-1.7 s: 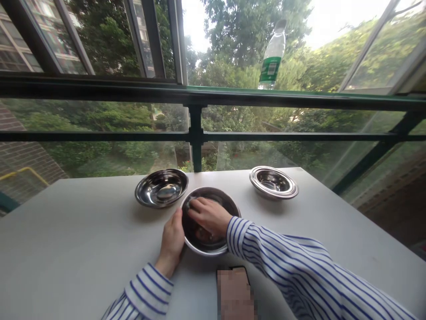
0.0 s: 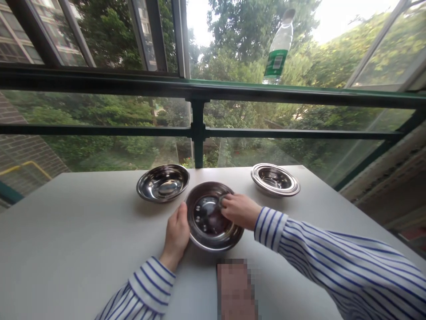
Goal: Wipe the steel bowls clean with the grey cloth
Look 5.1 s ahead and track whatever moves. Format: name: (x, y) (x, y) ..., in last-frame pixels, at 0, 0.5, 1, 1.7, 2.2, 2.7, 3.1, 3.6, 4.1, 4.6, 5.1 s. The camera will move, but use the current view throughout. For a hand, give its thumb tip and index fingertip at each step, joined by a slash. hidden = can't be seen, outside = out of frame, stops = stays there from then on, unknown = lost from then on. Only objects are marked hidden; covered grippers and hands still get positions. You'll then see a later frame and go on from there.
grey cloth: (223, 202) (200, 228) (190, 221) (228, 178) (250, 229) (263, 244) stops
steel bowl: (215, 216) (212, 215) (211, 212) (206, 207) (206, 210) (211, 212) (214, 212) (217, 202) (224, 192) (226, 192) (228, 193)
left hand: (185, 202)/(193, 207) (181, 202)/(190, 208) (180, 202)/(189, 205) (173, 199)/(182, 199) (176, 201)/(184, 201) (180, 201)/(187, 198) (179, 202)/(192, 196) (186, 199)/(194, 194) (200, 189)/(204, 191) (207, 191)/(209, 191) (209, 193)/(212, 195)
right hand: (223, 214)/(222, 219) (205, 232)/(199, 233) (189, 215)/(185, 211) (229, 187)/(223, 184) (254, 240)/(245, 238) (250, 208)/(243, 208) (244, 201)/(237, 204) (247, 197)/(241, 200) (251, 194)/(246, 188) (251, 197)/(246, 190) (254, 196)/(250, 192)

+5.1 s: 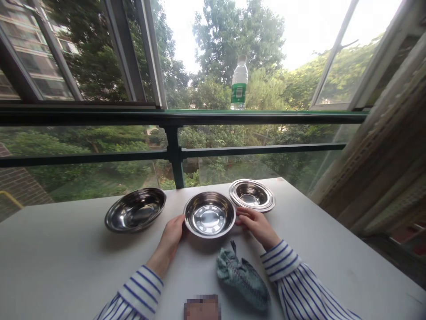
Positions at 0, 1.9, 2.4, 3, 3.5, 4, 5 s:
steel bowl: (210, 214) (213, 225) (213, 225) (213, 225) (213, 225) (213, 225) hidden
stack of wide-rimmed steel bowls: (252, 195) (248, 199) (249, 189) (225, 190) (212, 205) (213, 212) (213, 215)
left hand: (191, 215)/(194, 217) (231, 192)/(228, 189) (229, 180)/(228, 180) (207, 177)/(207, 185) (192, 195)/(192, 202) (194, 202)/(192, 210) (194, 205)/(191, 219)

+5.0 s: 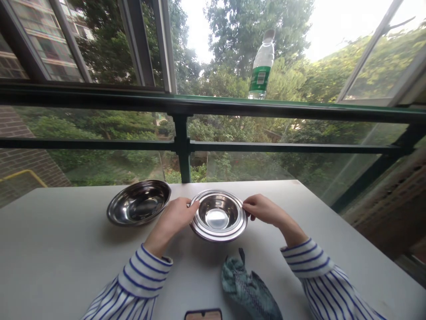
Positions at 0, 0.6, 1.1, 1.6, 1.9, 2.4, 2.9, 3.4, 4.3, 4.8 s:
stack of wide-rimmed steel bowls: (218, 214) (219, 214) (220, 214) (219, 215) (218, 214) (221, 211) (243, 204) (253, 196) (257, 200) (262, 203)
left hand: (199, 201)/(195, 215) (199, 203)/(193, 216) (201, 204)/(195, 215) (197, 207)/(194, 222) (194, 204)/(194, 217) (197, 203)/(199, 212) (223, 203)/(223, 209) (236, 195)/(236, 199) (237, 198)/(239, 204) (220, 201)/(221, 207)
right hand: (243, 208)/(245, 217) (244, 208)/(243, 215) (245, 207)/(243, 213) (245, 209)/(246, 216) (244, 208)/(243, 216) (245, 205)/(243, 212) (265, 199)/(258, 196) (276, 194)/(271, 188) (277, 193)/(274, 192) (292, 196)/(286, 189)

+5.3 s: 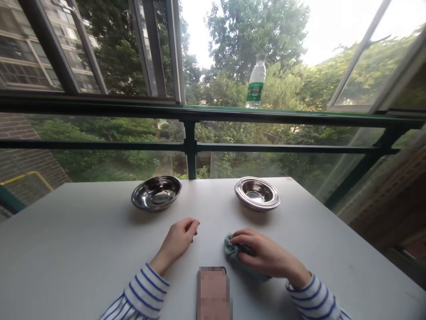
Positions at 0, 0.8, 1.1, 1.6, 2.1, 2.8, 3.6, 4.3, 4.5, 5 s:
grey cloth: (241, 255) (253, 258) (248, 257) (218, 274) stops
steel bowl: (156, 193) (156, 193) (156, 193) (156, 193) (156, 194) (155, 194) (153, 193) (149, 189) (149, 187) (174, 208)
left hand: (200, 222)/(200, 230) (195, 222)/(196, 225) (185, 223)/(187, 225) (158, 209)/(161, 211) (160, 211)/(158, 211) (158, 209)/(157, 211) (157, 208)/(158, 210) (151, 208)/(150, 207) (150, 209)/(146, 208) (159, 212)/(167, 206)
right hand: (242, 256)/(228, 244) (256, 238)/(250, 232) (253, 242)/(248, 225) (224, 218)/(217, 214) (173, 206)/(175, 209) (166, 211)/(172, 211) (167, 205)/(170, 204) (167, 189)/(172, 191) (172, 189)/(175, 189) (200, 233)/(196, 232)

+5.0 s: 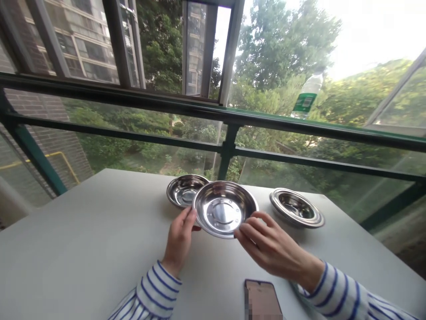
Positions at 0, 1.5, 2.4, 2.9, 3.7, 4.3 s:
grey cloth: (306, 300) (305, 261) (293, 211) (274, 203) (274, 197) (272, 192)
steel bowl: (225, 209) (243, 226) (267, 230) stops
left hand: (197, 210)/(200, 204) (213, 218)/(209, 211) (256, 198)/(247, 186) (257, 210)/(257, 204) (245, 189)/(242, 188) (245, 189)/(241, 192)
right hand: (241, 239)/(235, 237) (292, 258)/(281, 243) (260, 207)/(252, 188) (262, 200)/(257, 183) (262, 196)/(256, 189) (258, 209)/(266, 183)

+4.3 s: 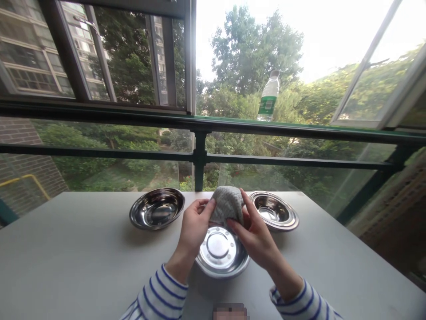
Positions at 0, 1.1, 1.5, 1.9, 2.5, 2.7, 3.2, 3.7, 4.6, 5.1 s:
grey cloth: (227, 206) (214, 207) (217, 213) (218, 226) (217, 223) (223, 225) (255, 225) (237, 242) (221, 259) (222, 259)
steel bowl: (221, 249) (221, 249) (221, 249) (221, 249) (221, 249) (221, 249) (221, 244) (214, 236) (219, 230) (220, 231)
left hand: (217, 200)/(215, 203) (204, 200)/(210, 195) (214, 215)/(213, 197) (221, 206)/(229, 201) (212, 198)/(234, 203) (214, 198)/(234, 205) (194, 233)/(194, 237) (193, 240)/(191, 226) (196, 249)/(194, 230) (196, 251)/(195, 232)
right hand: (229, 221)/(239, 190) (234, 219)/(233, 197) (234, 223)/(228, 210) (228, 221)/(220, 211) (221, 237)/(213, 213) (229, 237)/(219, 217) (265, 224)/(255, 213) (245, 259)/(232, 239) (215, 286)/(208, 266) (218, 283)/(206, 265)

